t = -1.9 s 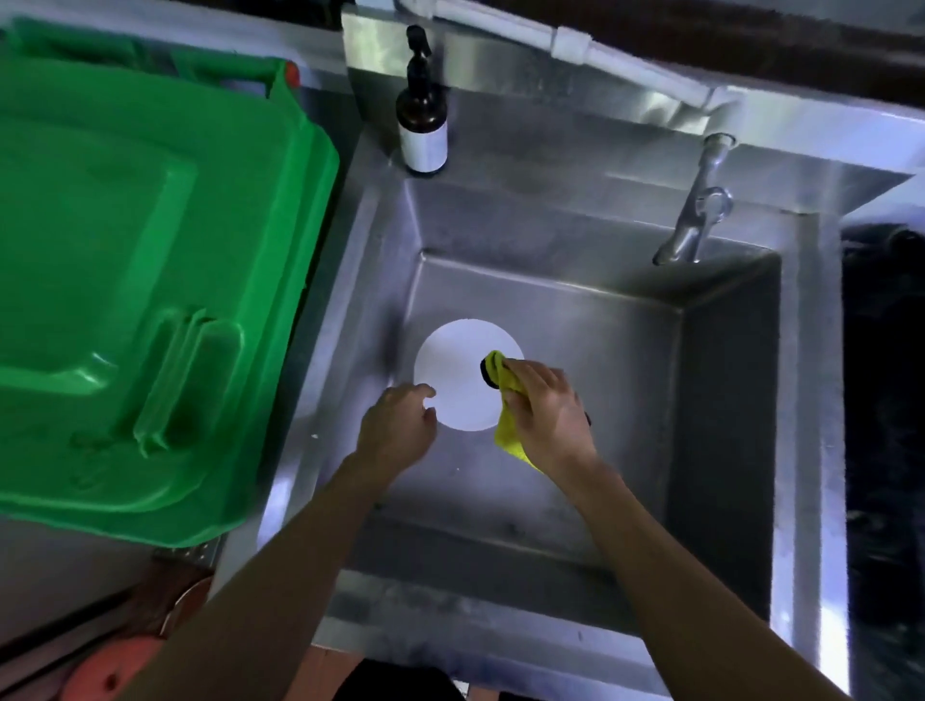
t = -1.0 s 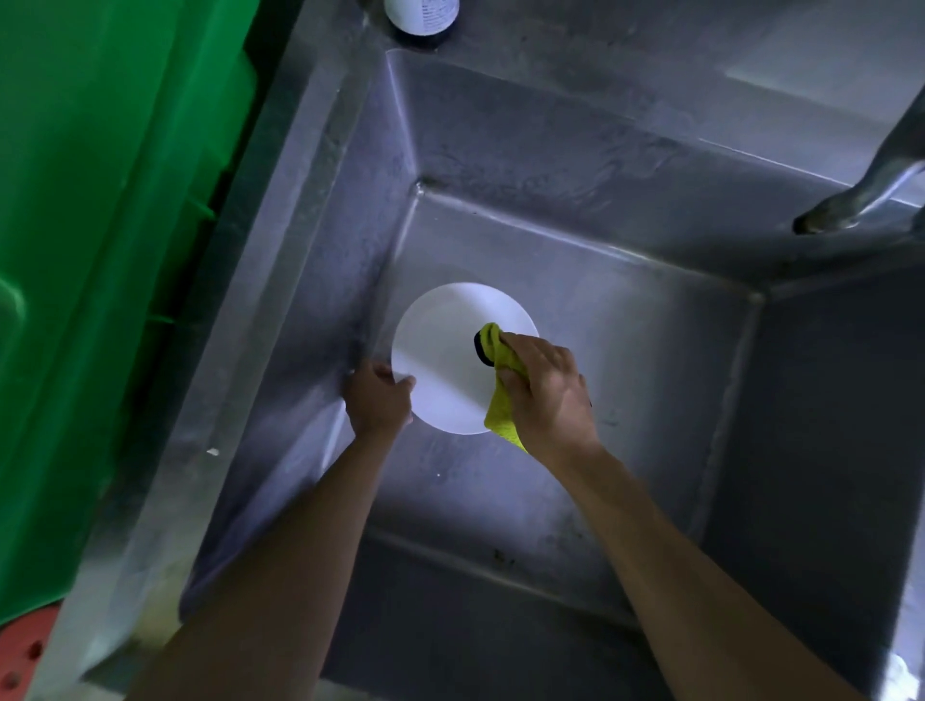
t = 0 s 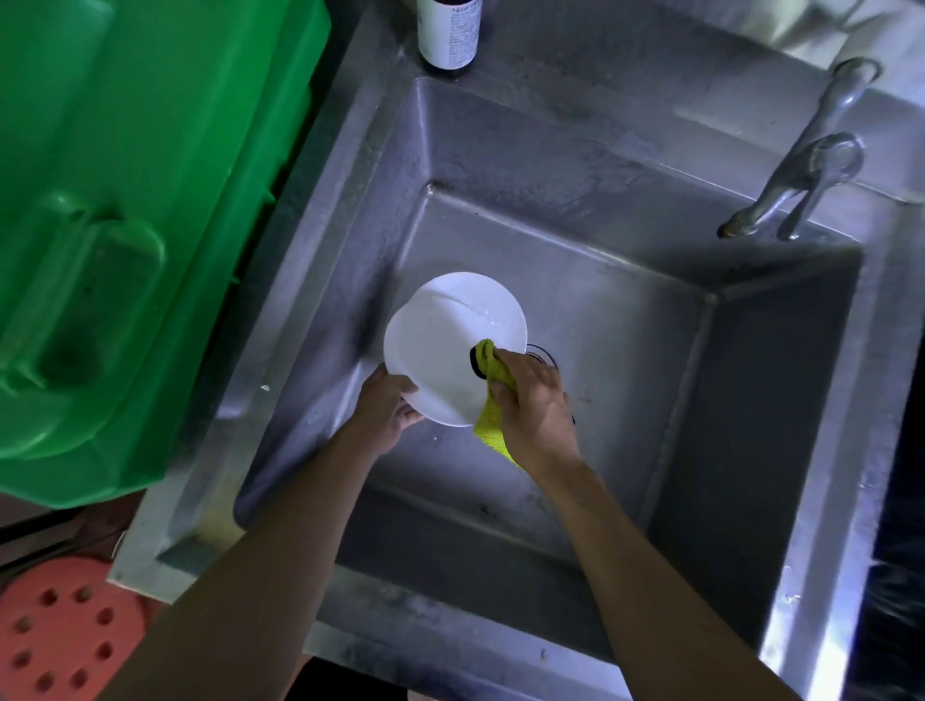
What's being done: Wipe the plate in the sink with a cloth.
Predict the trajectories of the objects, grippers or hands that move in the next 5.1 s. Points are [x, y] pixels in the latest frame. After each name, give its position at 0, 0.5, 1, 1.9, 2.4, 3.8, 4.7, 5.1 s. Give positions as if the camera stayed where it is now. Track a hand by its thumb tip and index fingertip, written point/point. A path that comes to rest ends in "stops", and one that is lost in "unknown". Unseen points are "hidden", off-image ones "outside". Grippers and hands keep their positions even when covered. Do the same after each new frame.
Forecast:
yellow cloth with black trim: [493, 399] [472, 417] [470, 417] [623, 433] [768, 392] [573, 476] [585, 388] [426, 447]
white round plate: [449, 360] [437, 399] [492, 476] [671, 642] [667, 555] [554, 433] [500, 530] [518, 557]
left hand: [415, 393]/[415, 358] [402, 429]/[412, 391] [406, 500]/[449, 420] [496, 576]/[564, 536] [507, 569]/[564, 491] [434, 481]/[490, 403] [377, 499]/[433, 458] [370, 537]/[440, 455]
right hand: [503, 386]/[499, 353] [484, 410]/[478, 371] [447, 449]/[451, 385] [584, 473]/[616, 335] [749, 413]/[813, 277] [555, 520]/[596, 418] [539, 417]/[575, 282] [390, 483]/[351, 367]

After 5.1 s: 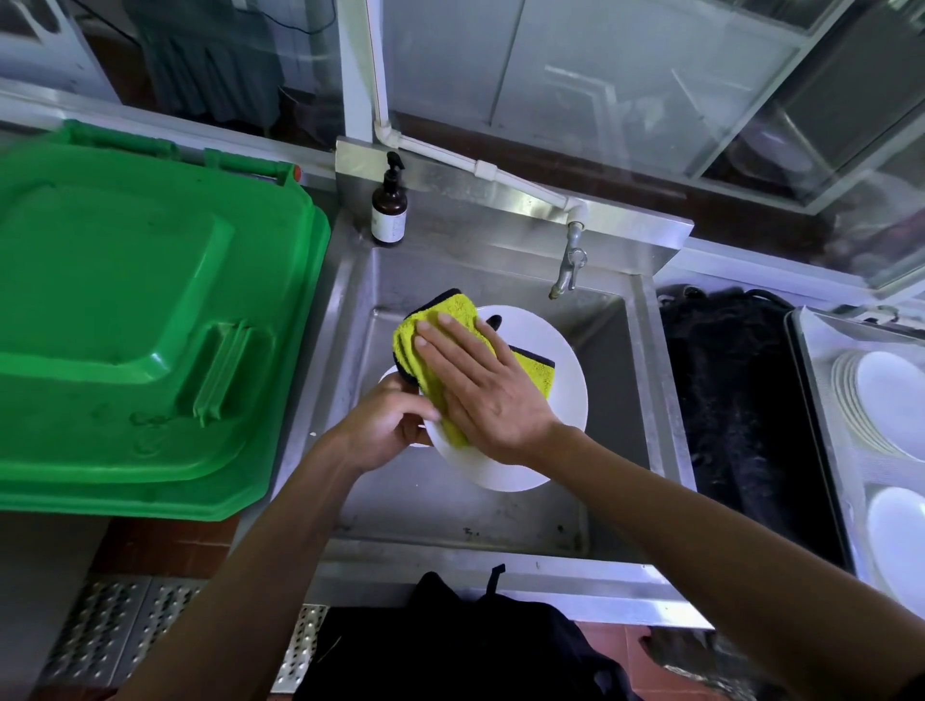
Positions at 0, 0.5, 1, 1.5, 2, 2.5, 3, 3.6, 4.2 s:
yellow cloth with black trim: [460, 361] [484, 315] [530, 348] [497, 373] [535, 373] [520, 384] [518, 382] [557, 371] [541, 383]
white round plate: [503, 397] [499, 381] [495, 361] [499, 350] [490, 353] [475, 366] [463, 399] [496, 375] [492, 374]
left hand: [440, 418]/[456, 393] [442, 410]/[455, 385] [456, 406]/[464, 381] [467, 381]/[471, 352] [455, 396]/[467, 360] [427, 402]/[444, 373] [422, 400]/[462, 367] [425, 411]/[445, 382] [453, 365]/[462, 370]
right hand: [447, 385]/[428, 335] [475, 328]/[468, 279] [525, 342]/[541, 302] [486, 386]/[498, 347] [529, 375]/[552, 340] [524, 369]/[556, 331] [519, 373]/[523, 336] [572, 381]/[571, 347] [549, 397]/[550, 368]

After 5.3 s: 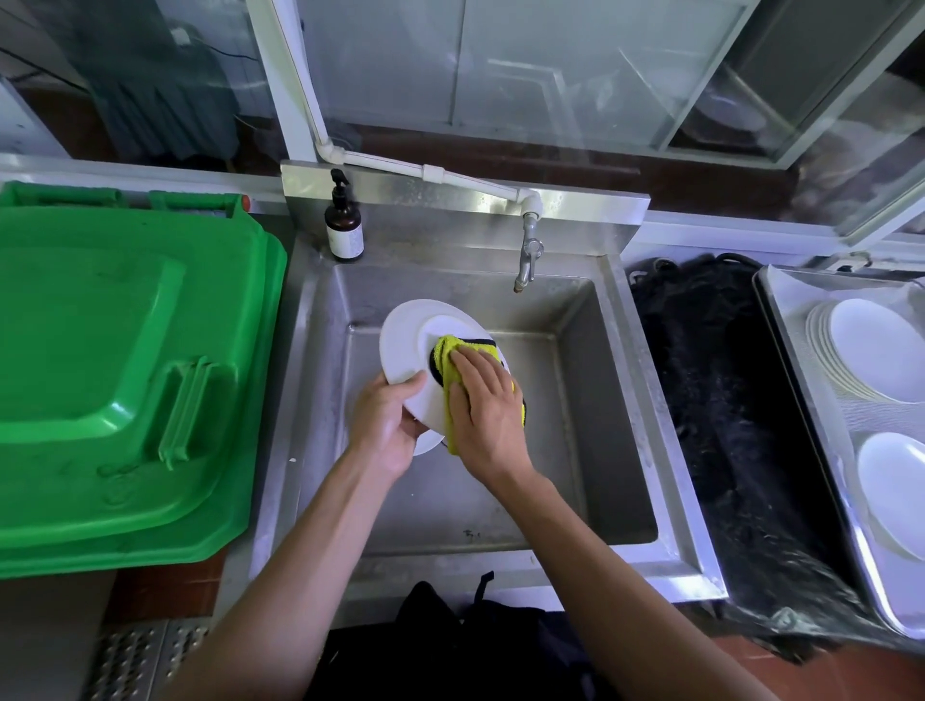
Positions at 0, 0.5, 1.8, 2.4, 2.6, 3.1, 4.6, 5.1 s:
yellow cloth with black trim: [465, 382] [458, 392] [506, 349] [491, 360] [478, 365] [471, 369] [465, 372] [500, 360]
white round plate: [441, 369] [438, 359] [460, 382] [483, 412] [485, 414] [483, 416] [452, 350] [444, 344]
left hand: [428, 377]/[428, 360] [423, 380]/[431, 364] [435, 424]/[446, 393] [460, 422]/[472, 395] [453, 422]/[467, 399] [454, 426]/[468, 402] [435, 376]/[442, 352] [421, 374]/[429, 349]
right hand: [461, 383]/[457, 356] [453, 400]/[456, 365] [523, 334]/[522, 308] [477, 351]/[468, 324] [462, 375]/[447, 342] [459, 383]/[443, 347] [459, 382]/[465, 345] [499, 369]/[516, 335]

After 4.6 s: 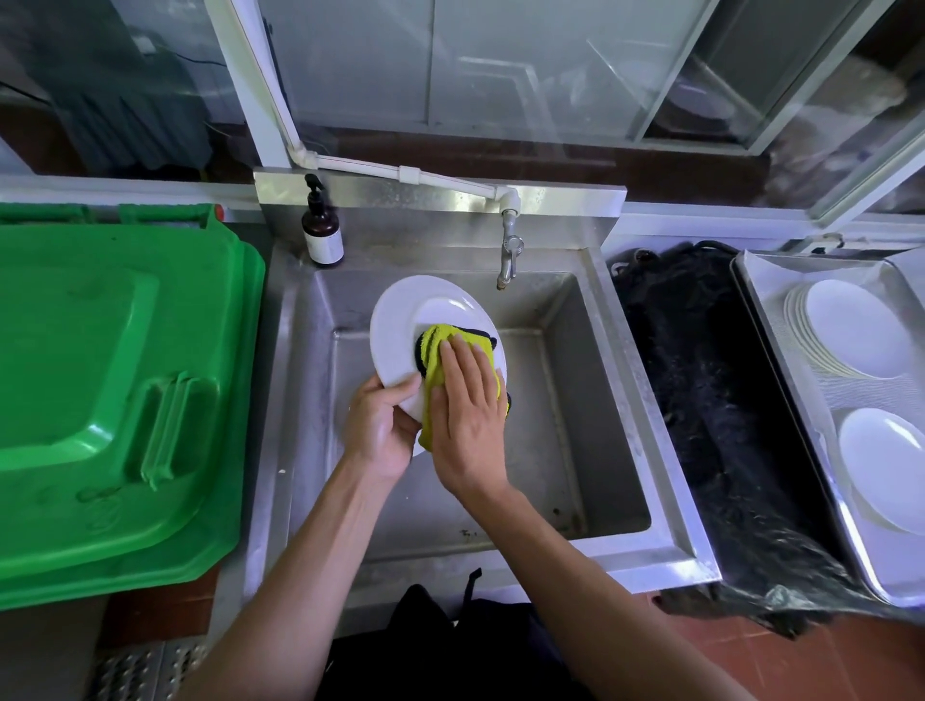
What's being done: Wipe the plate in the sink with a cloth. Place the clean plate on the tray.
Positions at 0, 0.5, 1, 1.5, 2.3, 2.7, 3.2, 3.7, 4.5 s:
yellow cloth with black trim: [451, 373] [486, 358] [491, 346] [483, 334] [520, 383] [652, 418] [914, 482] outside outside
white round plate: [437, 351] [428, 345] [428, 367] [439, 390] [494, 362] [639, 359] outside outside outside
left hand: [421, 379]/[427, 354] [407, 378]/[413, 352] [408, 403]/[417, 377] [416, 415]/[427, 391] [469, 377]/[472, 359] [582, 370]/[580, 366] [800, 397]/[849, 394] [904, 462]/outside [854, 504]/outside
right hand: [445, 384]/[450, 346] [484, 368]/[500, 333] [499, 341]/[509, 311] [479, 341]/[478, 306] [518, 402]/[511, 368] [666, 416]/[658, 389] outside outside outside

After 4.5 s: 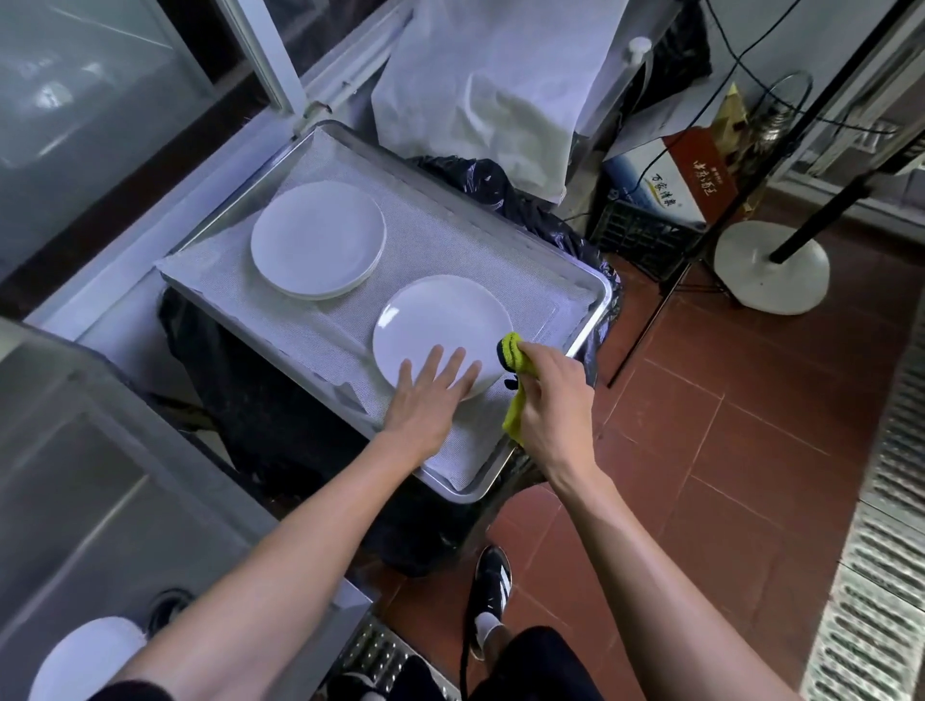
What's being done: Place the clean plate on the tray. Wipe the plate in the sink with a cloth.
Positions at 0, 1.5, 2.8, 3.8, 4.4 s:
yellow cloth with black trim: [515, 382] [194, 502] outside outside outside
white round plate: [87, 665] [87, 665] [87, 665] [92, 690] [101, 684]
left hand: [428, 408]/[474, 355] [178, 543]/[181, 508] outside outside outside
right hand: [532, 374]/[513, 358] [196, 493]/[173, 464] outside [13, 693]/[4, 693] [32, 694]/[18, 693]

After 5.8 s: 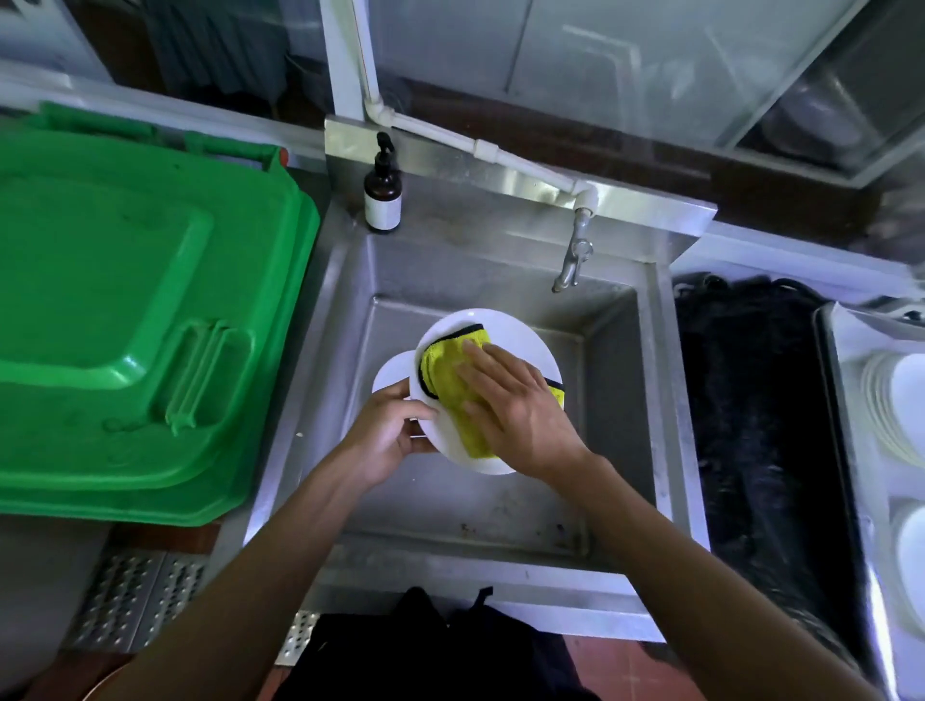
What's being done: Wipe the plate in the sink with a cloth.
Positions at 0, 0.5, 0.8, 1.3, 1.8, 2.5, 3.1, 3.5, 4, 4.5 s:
yellow cloth with black trim: [470, 384] [494, 362] [525, 330] [560, 355] [525, 395] [537, 383] [484, 390] [485, 381] [537, 371] [520, 403]
white round plate: [486, 390] [535, 399] [534, 393] [524, 379] [540, 379] [486, 381] [506, 432] [513, 435] [514, 399] [517, 378]
left hand: [436, 419]/[451, 391] [468, 413]/[485, 391] [471, 414]/[489, 392] [475, 413]/[488, 383] [491, 396]/[501, 378] [438, 423]/[452, 391] [442, 435]/[462, 412] [447, 440]/[466, 422] [463, 432]/[478, 406] [463, 422]/[476, 392]
right hand: [468, 403]/[462, 366] [484, 378]/[472, 326] [513, 338]/[516, 288] [553, 365]/[572, 323] [503, 402]/[516, 354] [528, 398]/[540, 351] [474, 411]/[465, 358] [475, 400]/[461, 348] [522, 373]/[541, 326] [509, 418]/[534, 376]

